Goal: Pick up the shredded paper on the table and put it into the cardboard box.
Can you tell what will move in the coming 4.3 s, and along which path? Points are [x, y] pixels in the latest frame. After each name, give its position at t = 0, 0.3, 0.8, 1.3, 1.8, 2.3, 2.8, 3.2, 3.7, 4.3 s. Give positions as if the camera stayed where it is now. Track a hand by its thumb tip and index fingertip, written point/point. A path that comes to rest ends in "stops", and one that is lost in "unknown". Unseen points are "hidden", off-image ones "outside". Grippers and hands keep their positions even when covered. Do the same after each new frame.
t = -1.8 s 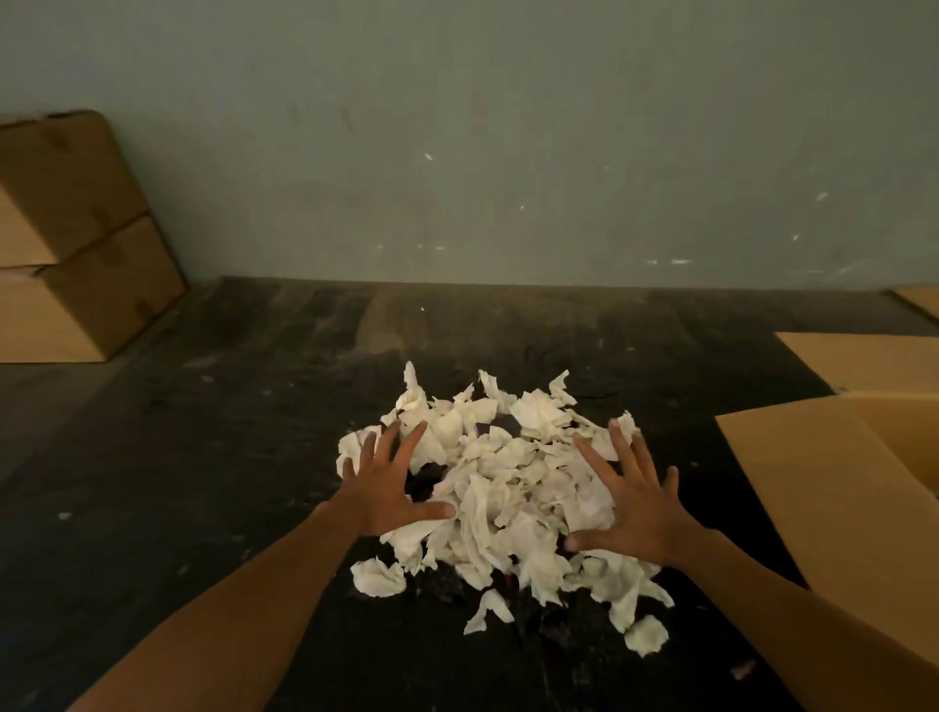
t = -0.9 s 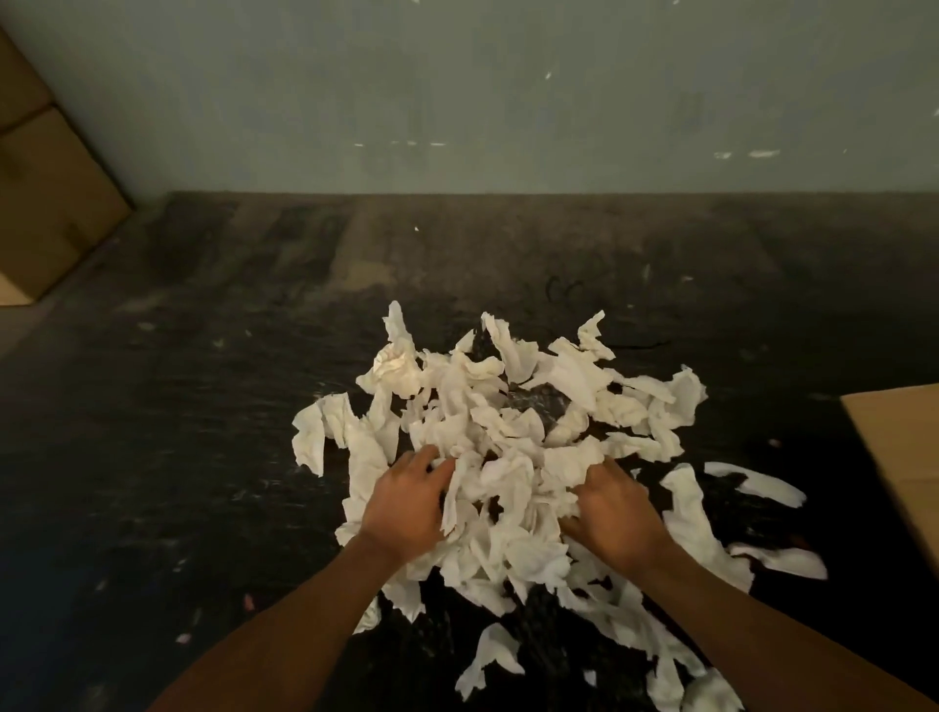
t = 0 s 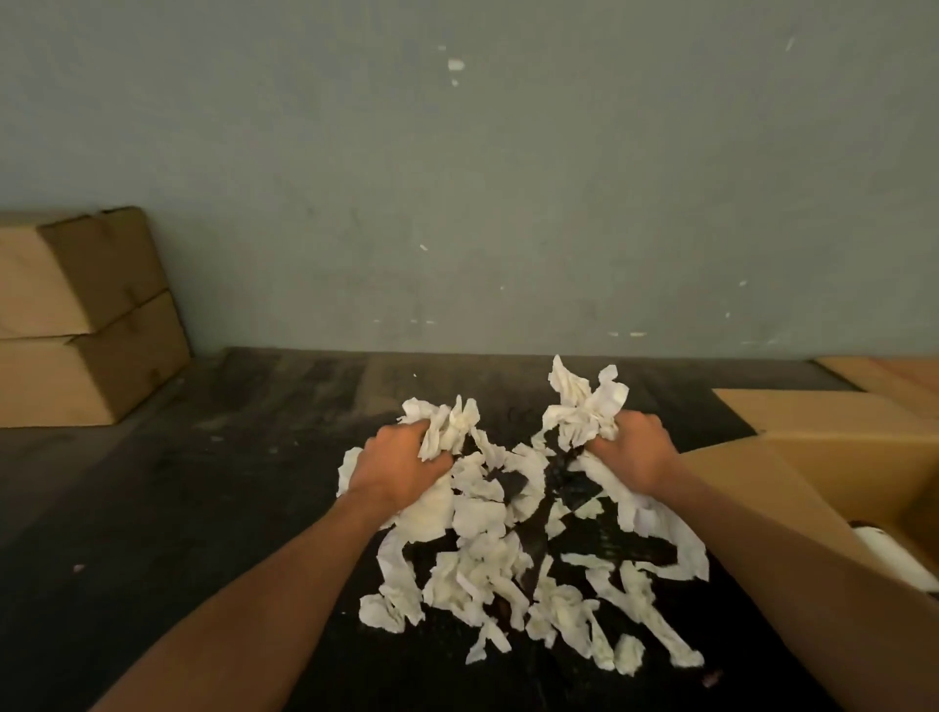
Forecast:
handful of white shredded paper: [440, 448] [490, 422] [700, 392] [864, 431] [840, 500] [789, 529] [776, 530] stops
handful of shredded paper with black strip: [590, 418] [693, 380] outside outside outside outside outside outside outside outside
left hand: [455, 451]/[442, 440] [517, 420]/[501, 406] [749, 383]/[730, 385] [937, 411]/[915, 409] [924, 513]/[837, 477] [919, 561]/[836, 517] [934, 628]/[864, 600] [915, 605]/[858, 585] [833, 525]/[781, 510] [857, 577]/[797, 519]
right hand: [582, 436]/[598, 443] [678, 390]/[693, 406] [925, 345]/outside outside outside/[901, 483] outside/[916, 497] outside outside [906, 507]/[883, 504] outside/[893, 518]

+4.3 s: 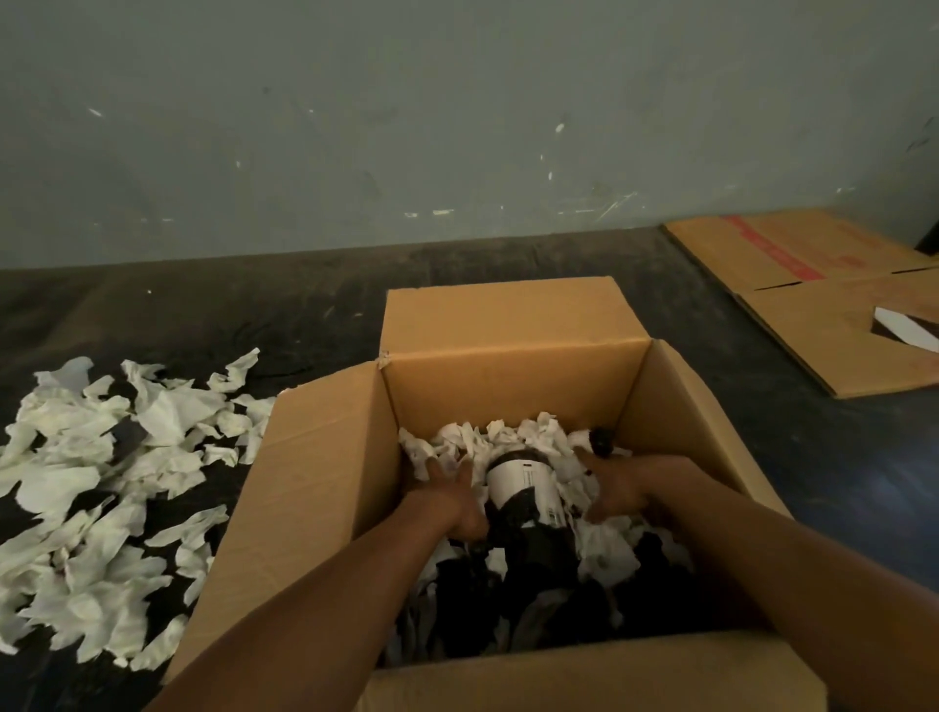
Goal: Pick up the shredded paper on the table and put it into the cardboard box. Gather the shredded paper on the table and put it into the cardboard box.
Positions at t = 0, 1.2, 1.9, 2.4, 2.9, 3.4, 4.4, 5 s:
handful of white shredded paper: hidden hidden outside outside outside outside [14, 484] outside
handful of white shredded paper: hidden hidden [27, 560] [27, 560] outside [103, 496] [158, 472] [99, 459]
left hand: [487, 522]/[465, 451] [393, 445]/[382, 385] outside outside outside outside [12, 396]/[2, 385] [76, 412]/[76, 415]
right hand: [581, 513]/[578, 440] [462, 434]/[490, 361] outside outside/[140, 628] [26, 577]/[32, 520] [205, 471]/[252, 454] [197, 360]/[247, 350] [126, 406]/[141, 413]

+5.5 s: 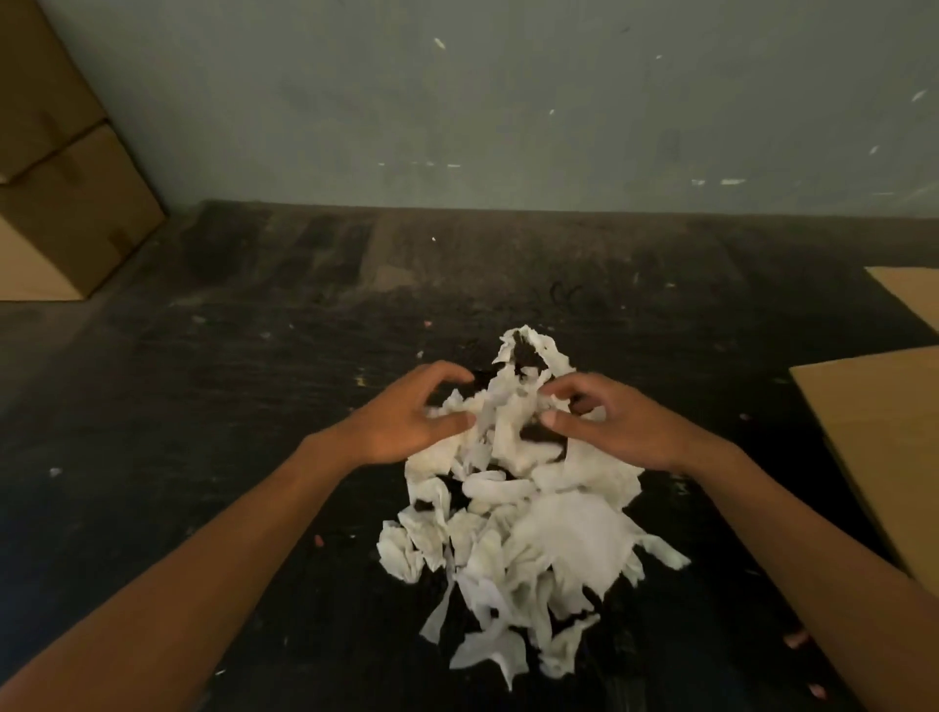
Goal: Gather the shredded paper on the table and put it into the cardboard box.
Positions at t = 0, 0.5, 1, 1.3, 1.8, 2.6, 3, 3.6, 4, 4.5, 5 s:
handful of white shredded paper: [469, 470] [470, 481] [474, 475] [477, 463] [475, 395] [703, 449] outside outside outside outside outside
handful of white shredded paper: [565, 484] [555, 493] [548, 486] [548, 473] [612, 388] outside outside outside outside outside outside
left hand: [477, 414]/[477, 378] [491, 581]/[502, 446] [484, 518]/[460, 473] [461, 479]/[457, 453] [457, 416]/[449, 392] [668, 482]/[616, 436] outside outside outside outside outside
right hand: [543, 411]/[533, 393] [556, 571]/[534, 453] [548, 526]/[534, 467] [547, 481]/[542, 443] [602, 390]/[609, 390] outside outside outside outside outside outside

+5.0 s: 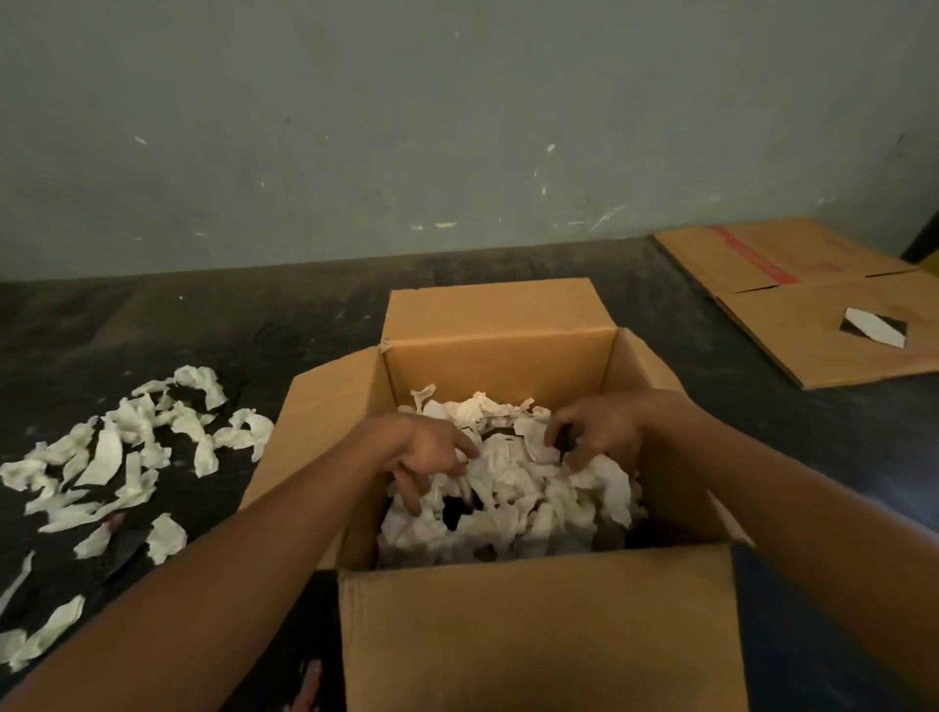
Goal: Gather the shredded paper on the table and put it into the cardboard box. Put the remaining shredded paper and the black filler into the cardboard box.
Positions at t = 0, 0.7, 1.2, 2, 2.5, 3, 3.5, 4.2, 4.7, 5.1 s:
handful of white shredded paper: [462, 477] [471, 451] [474, 454] [469, 473] [469, 473] [469, 473] [469, 473] hidden hidden hidden
handful of white shredded paper: [558, 477] [544, 455] [543, 452] [542, 469] [542, 469] [542, 469] [542, 469] hidden hidden hidden
left hand: [456, 471]/[473, 450] [459, 450]/[494, 450] [485, 426]/[473, 375] [492, 446]/[482, 418] [510, 507]/[497, 437] [517, 527]/[517, 467] [424, 405]/[423, 367] outside outside [7, 574]/outside
right hand: [559, 471]/[540, 445] [526, 416]/[518, 385] [531, 391]/[536, 370] [505, 454]/[506, 421] [545, 509]/[532, 444] [568, 542]/[557, 506] [471, 403]/[483, 358] outside/[60, 622] outside/[76, 611] [41, 563]/[77, 501]

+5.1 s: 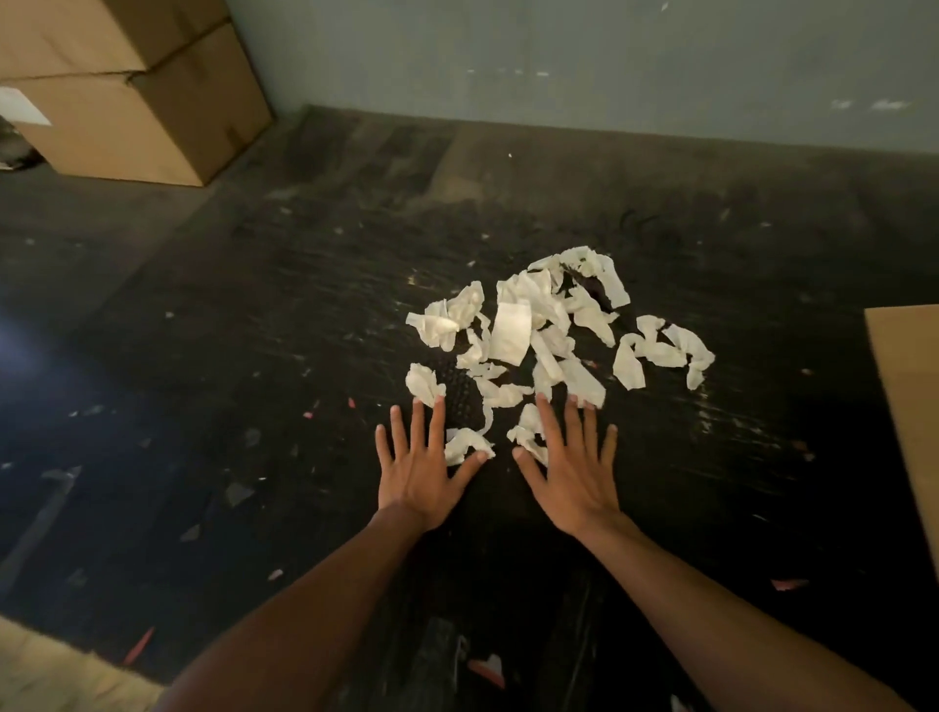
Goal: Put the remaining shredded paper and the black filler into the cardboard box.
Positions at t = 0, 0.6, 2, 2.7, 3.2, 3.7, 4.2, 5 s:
black bubble filler with paper scraps: [462, 396] [470, 343] [464, 374] [453, 420] [443, 426] [454, 428] [462, 416] [508, 304]
black filler with paper scraps: [580, 301] [580, 301] [539, 356] [566, 350] [511, 379] [506, 435] [515, 420] [715, 305]
left hand: [482, 448]/[437, 395] [460, 301]/[425, 280] [457, 320]/[458, 326] [442, 365]/[429, 324] [440, 396]/[430, 321] [454, 485]/[481, 387] [463, 424]/[454, 386] [499, 302]/[493, 301]
right hand: [513, 447]/[540, 389] [631, 311]/[642, 310] [487, 343]/[485, 335] [565, 317]/[563, 312] [526, 371]/[514, 352] [487, 480]/[476, 395] [505, 433]/[505, 394] [692, 327]/[694, 314]

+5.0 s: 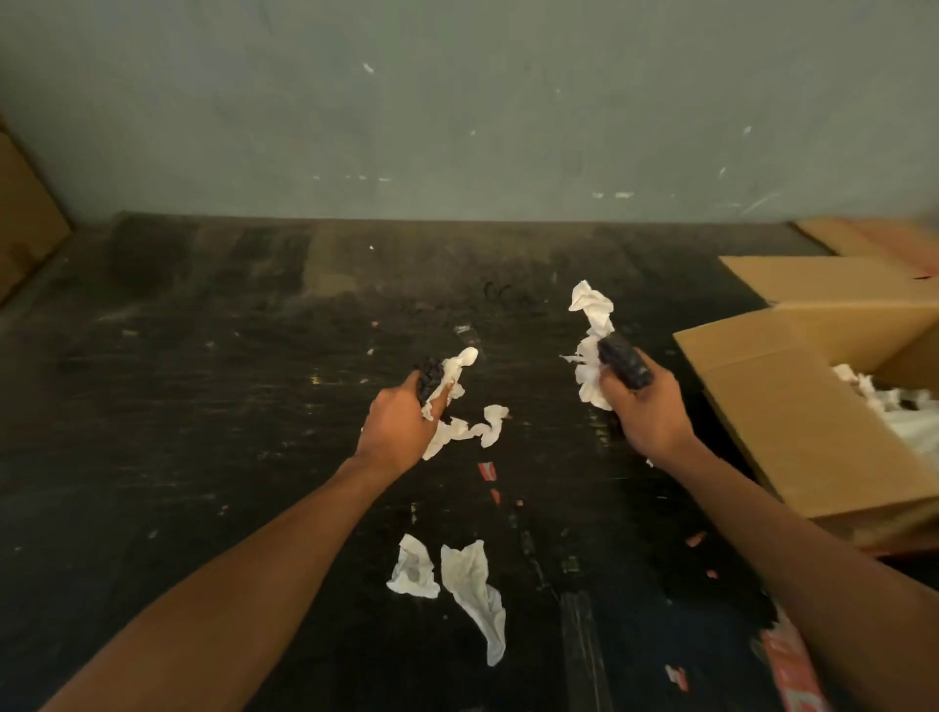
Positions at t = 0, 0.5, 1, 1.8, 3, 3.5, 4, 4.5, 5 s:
black bubble filler with paper scraps: [440, 382] [682, 322] [878, 325] [810, 371] [810, 371] [810, 371] hidden hidden hidden
black filler with paper scraps: [609, 352] outside outside [933, 385] [933, 385] [933, 385] hidden hidden hidden
two white paper scraps: [455, 580] [455, 580] [455, 580] [455, 580] [455, 580] [455, 580] [455, 580] [455, 580] [458, 546]
left hand: [447, 383]/[432, 383] [730, 322]/[697, 321] outside/[898, 342] outside/[876, 376] outside/[902, 420] outside/[899, 418] [874, 390]/[842, 338] [512, 645]/[438, 559] [522, 598]/[449, 513]
right hand: [601, 371]/[598, 362] outside outside [905, 368]/[880, 350] outside/[935, 411] outside [919, 379]/[931, 317] [587, 601]/[591, 519] [514, 511]/[527, 443]

